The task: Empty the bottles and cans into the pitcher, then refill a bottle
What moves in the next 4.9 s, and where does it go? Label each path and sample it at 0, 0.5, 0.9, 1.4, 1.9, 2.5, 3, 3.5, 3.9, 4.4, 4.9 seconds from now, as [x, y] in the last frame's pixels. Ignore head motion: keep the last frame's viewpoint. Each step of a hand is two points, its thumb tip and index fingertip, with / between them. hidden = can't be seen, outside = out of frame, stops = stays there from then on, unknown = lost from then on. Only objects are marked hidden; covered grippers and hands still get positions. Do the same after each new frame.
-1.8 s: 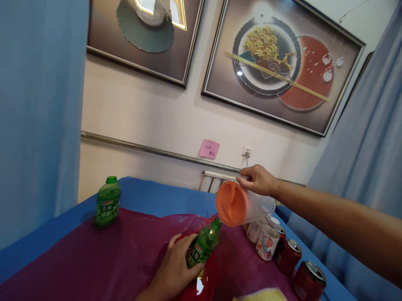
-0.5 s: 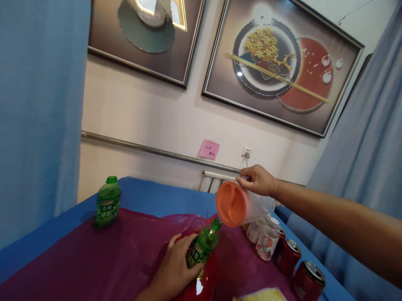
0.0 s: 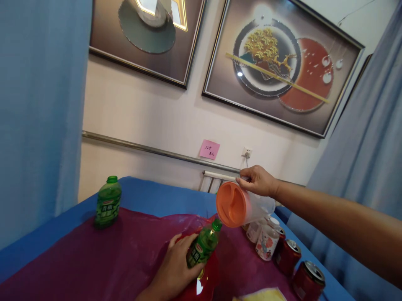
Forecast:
clear pitcher with orange lid: [245, 205] [245, 205] [246, 205] [245, 205] [245, 205] [246, 206] [246, 206] [245, 208] [243, 209] [232, 221] [234, 219]
left hand: [199, 263]/[201, 236] [198, 265]/[200, 237] [199, 264]/[201, 237] [198, 264]/[199, 237] [198, 265]/[200, 238] [198, 265]/[201, 238] [198, 265]/[201, 238] [198, 266]/[201, 237] [198, 263]/[198, 236] [200, 256]/[198, 231] [203, 251]/[198, 228]
right hand: [237, 181]/[249, 184] [237, 181]/[249, 184] [238, 181]/[250, 184] [238, 181]/[250, 184] [237, 181]/[250, 184] [238, 181]/[250, 184] [238, 181]/[250, 185] [239, 182]/[252, 186] [248, 181]/[258, 190] [253, 201]/[252, 215] unknown

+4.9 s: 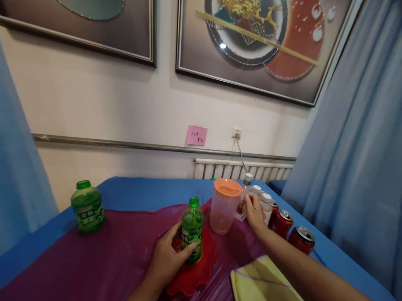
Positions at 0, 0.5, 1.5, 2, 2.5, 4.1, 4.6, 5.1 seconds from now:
green plastic tea bottle: [192, 231] [203, 234] [275, 220] [275, 222] [278, 229] stops
green plastic tea bottle: [88, 208] [88, 208] [88, 208] [88, 208] [88, 208] hidden [91, 206] [184, 213]
left hand: [194, 242]/[188, 220] [200, 251]/[196, 225] [196, 242]/[195, 224] stops

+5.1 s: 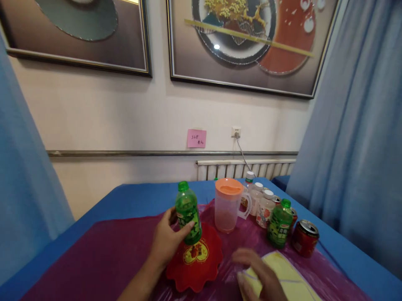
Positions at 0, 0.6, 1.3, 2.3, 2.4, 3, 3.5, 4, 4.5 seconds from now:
clear pitcher with orange lid: [227, 205] [224, 205] [220, 183] [214, 183] stops
green plastic tea bottle: [188, 214] [190, 226] [184, 232] [182, 234] stops
left hand: [191, 221]/[183, 208] [194, 239]/[189, 221] [195, 242]/[190, 223] [195, 245]/[190, 225] stops
right hand: [242, 255]/[237, 243] [243, 189]/[244, 201] [222, 159]/[238, 162] [212, 161]/[228, 160] [211, 161]/[227, 160] [209, 163]/[225, 161] stops

